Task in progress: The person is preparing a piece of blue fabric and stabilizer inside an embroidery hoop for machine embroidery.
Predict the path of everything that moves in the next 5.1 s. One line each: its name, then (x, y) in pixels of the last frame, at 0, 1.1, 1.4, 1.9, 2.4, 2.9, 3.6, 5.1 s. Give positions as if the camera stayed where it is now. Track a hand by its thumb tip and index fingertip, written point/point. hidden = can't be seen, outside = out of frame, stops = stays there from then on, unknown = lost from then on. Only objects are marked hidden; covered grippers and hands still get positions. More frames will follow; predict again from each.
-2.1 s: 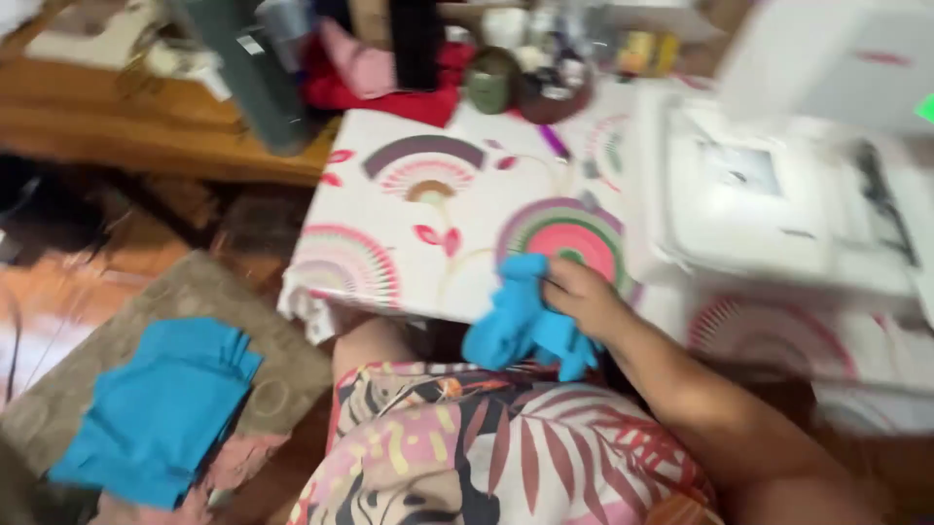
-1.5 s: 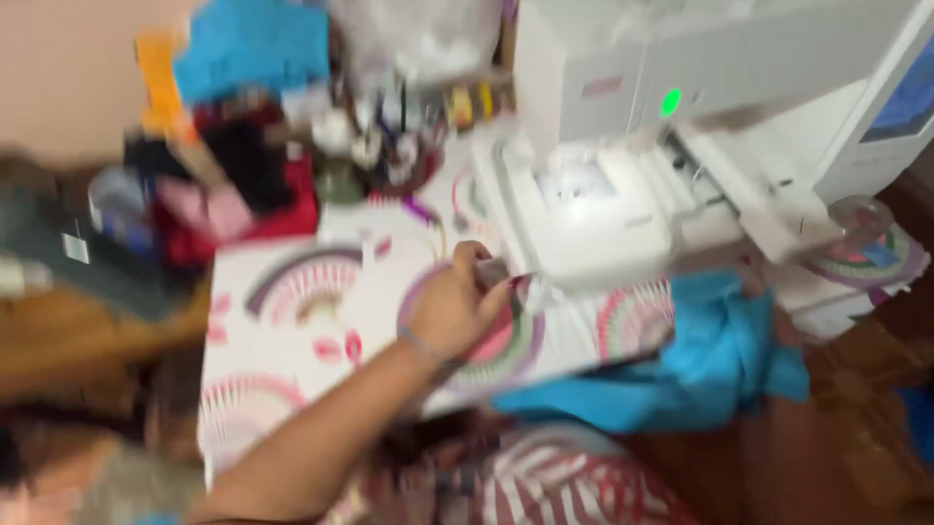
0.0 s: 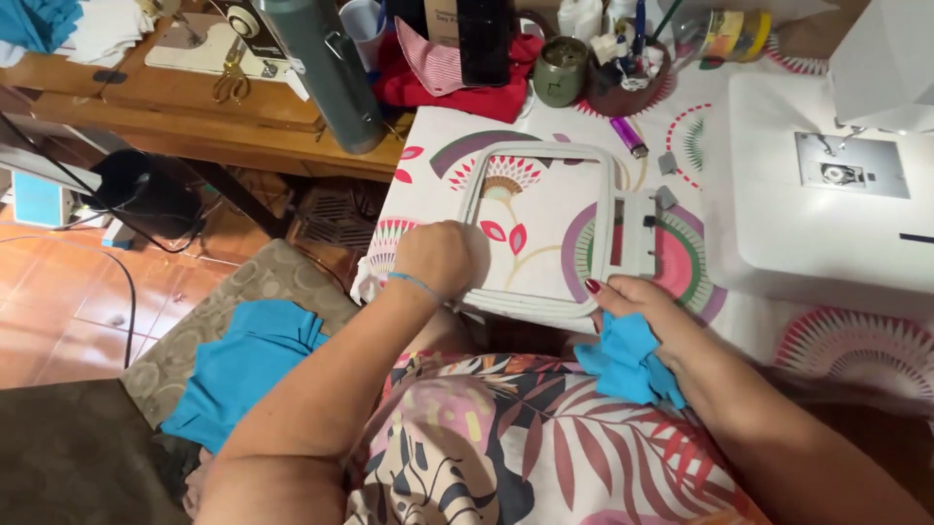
blue fabric piece: (630, 362) (791, 457) (844, 442) (814, 414) (635, 395) (516, 417) (481, 267) (438, 306)
inner embroidery hoop ring: (537, 230) (718, 255) (820, 235) (880, 184) stops
left hand: (464, 249)/(449, 249) (643, 255)/(632, 245) (754, 258)/(754, 208) (823, 340)/(835, 252) (639, 368)/(657, 341) (460, 421)/(453, 408) (453, 227)/(442, 232) (423, 226)/(436, 217)
right hand: (586, 283)/(605, 318) (799, 378)/(768, 334) (858, 361)/(856, 331) (920, 324)/(880, 335) (639, 422)/(685, 332) (641, 376)/(618, 357) (624, 94)/(615, 79) (623, 82)/(634, 79)

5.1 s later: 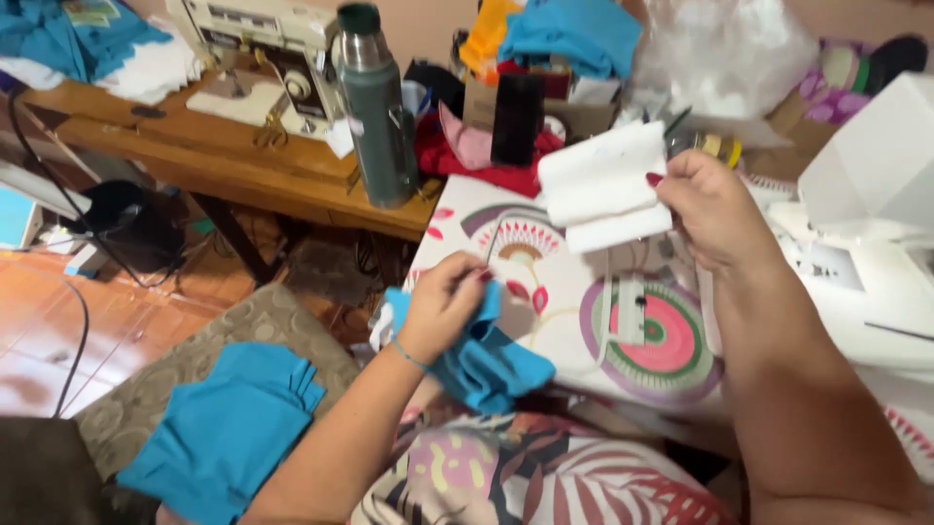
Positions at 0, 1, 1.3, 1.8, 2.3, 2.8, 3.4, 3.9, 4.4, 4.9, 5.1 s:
blue fabric piece: (485, 357) (556, 414) (550, 416) (558, 426) (522, 413) (566, 443) (406, 307) (398, 318) (423, 289) stops
white stabilizer strip: (606, 187) (611, 328) (601, 329) (577, 349) (617, 300) (684, 340) (489, 198) (523, 242) (537, 251) stops
left hand: (478, 282)/(490, 275) (532, 316)/(538, 312) (523, 309)/(530, 306) (551, 333)/(570, 317) (531, 345)/(506, 290) (614, 414)/(615, 401) (406, 172)/(372, 163) (418, 213)/(392, 229) (511, 267)/(505, 237) (510, 262)/(500, 238) (504, 258)/(499, 238)
right hand: (653, 182)/(664, 181) (670, 338)/(687, 325) (675, 331)/(687, 308) (615, 364)/(619, 338) (700, 302)/(698, 313) (800, 317)/(815, 296) (646, 245)/(660, 240) (615, 261)/(627, 243) (612, 267)/(616, 254) (624, 263)/(624, 258) (624, 268)/(620, 259)

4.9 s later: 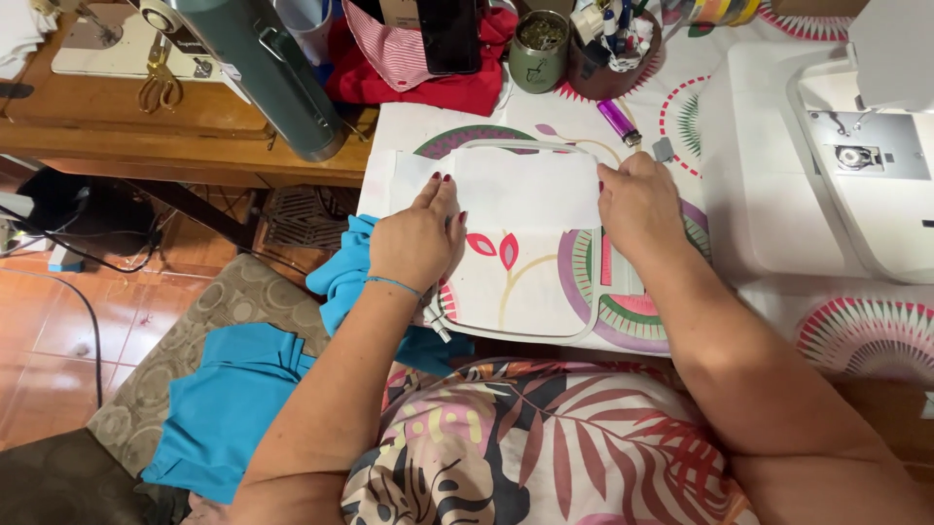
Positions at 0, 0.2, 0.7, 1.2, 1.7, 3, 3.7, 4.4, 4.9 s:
right hand: (608, 182)/(608, 174) (610, 187)/(604, 175) (611, 189)/(604, 172) (609, 190)/(604, 175) (609, 191)/(603, 173) (559, 226)/(541, 229) (571, 209)/(558, 200) (592, 208)/(587, 191) (647, 170)/(641, 159)

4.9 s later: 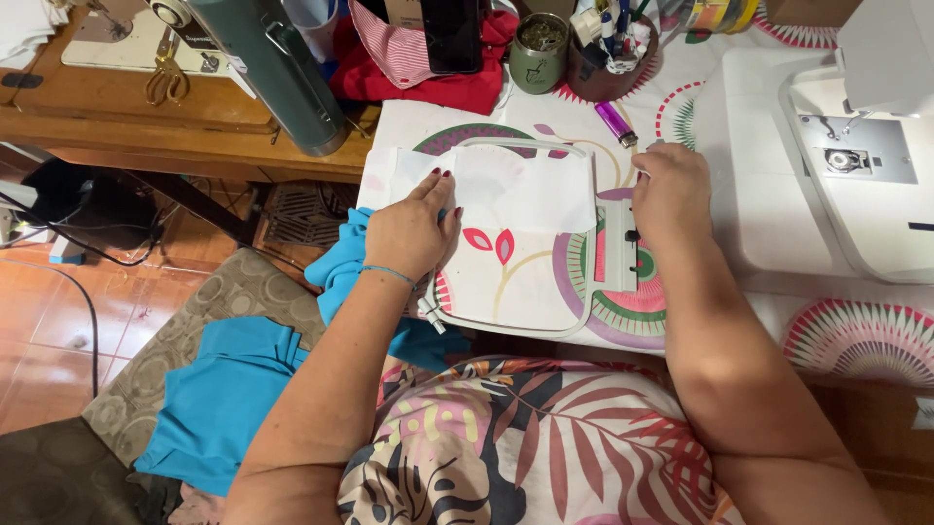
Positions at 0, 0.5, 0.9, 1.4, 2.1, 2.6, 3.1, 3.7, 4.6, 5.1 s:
white stabilizer strip: (493, 190) (497, 190) (499, 190) (495, 187) (494, 189) (489, 191) (490, 185) (481, 191) (473, 183) (491, 187)
small yellow clip: hidden hidden hidden hidden hidden hidden hidden hidden (522, 133) (578, 174)
right hand: (642, 172)/(636, 160) (584, 197)/(586, 187) (598, 195)/(600, 189) (598, 197)/(604, 188) (595, 202)/(604, 198) (595, 200)/(603, 196) (604, 184)/(612, 171) outside (576, 120)/(577, 124) (601, 166)/(605, 175)

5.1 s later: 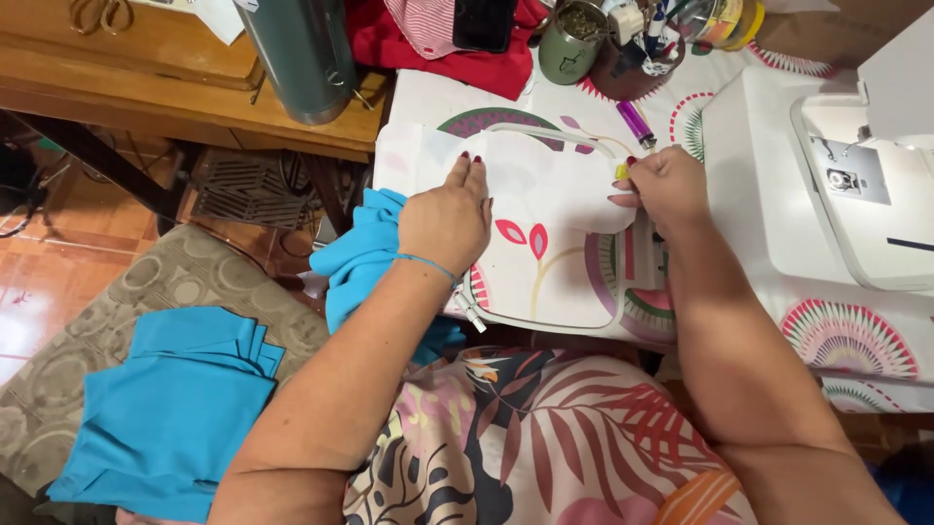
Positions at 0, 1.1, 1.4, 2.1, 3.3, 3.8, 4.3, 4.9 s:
blue fabric piece: (359, 262) (359, 262) (359, 262) (359, 262) (611, 294) (651, 375) (619, 275) (543, 277)
white stabilizer strip: (522, 178) (524, 179) (522, 177) (542, 187) (472, 120) stops
left hand: (484, 205)/(474, 166) (483, 204)/(473, 168) (486, 205)/(475, 167) (494, 204)/(483, 167) (559, 346)/(540, 314) (546, 495)/(540, 463) (553, 261)/(496, 238) (492, 243)/(457, 238)
right hand: (632, 165)/(630, 175) (634, 163)/(628, 173) (632, 164)/(631, 175) (619, 240)/(609, 230) (874, 248)/(889, 231) (837, 355)/(847, 346) (891, 54)/(884, 84) (734, 115)/(754, 119)

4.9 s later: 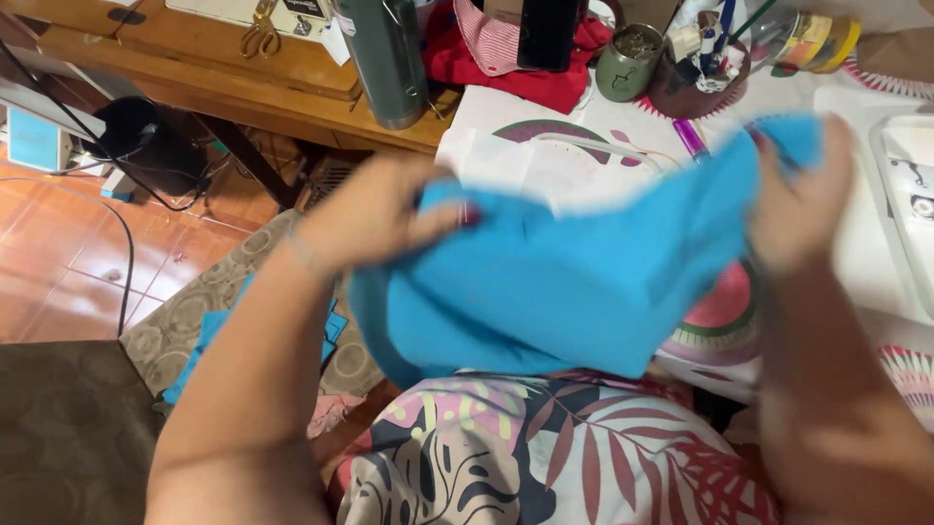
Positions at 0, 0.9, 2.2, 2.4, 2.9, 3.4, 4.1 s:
blue fabric piece: (562, 277) (557, 246) (559, 246) (561, 242) (554, 247) (543, 245) (531, 244)
left hand: (476, 213)/(459, 214) (538, 156)/(503, 157) (531, 158)/(539, 144) (532, 153)/(542, 137) (538, 166)/(540, 140) (533, 145)/(544, 136) (533, 183)/(544, 150)
right hand: (762, 130)/(783, 134) (626, 149)/(637, 133) (645, 142)/(643, 143) (658, 114)/(649, 113) (564, 218)/(576, 178) (567, 227)/(586, 181) (568, 228)/(594, 182)

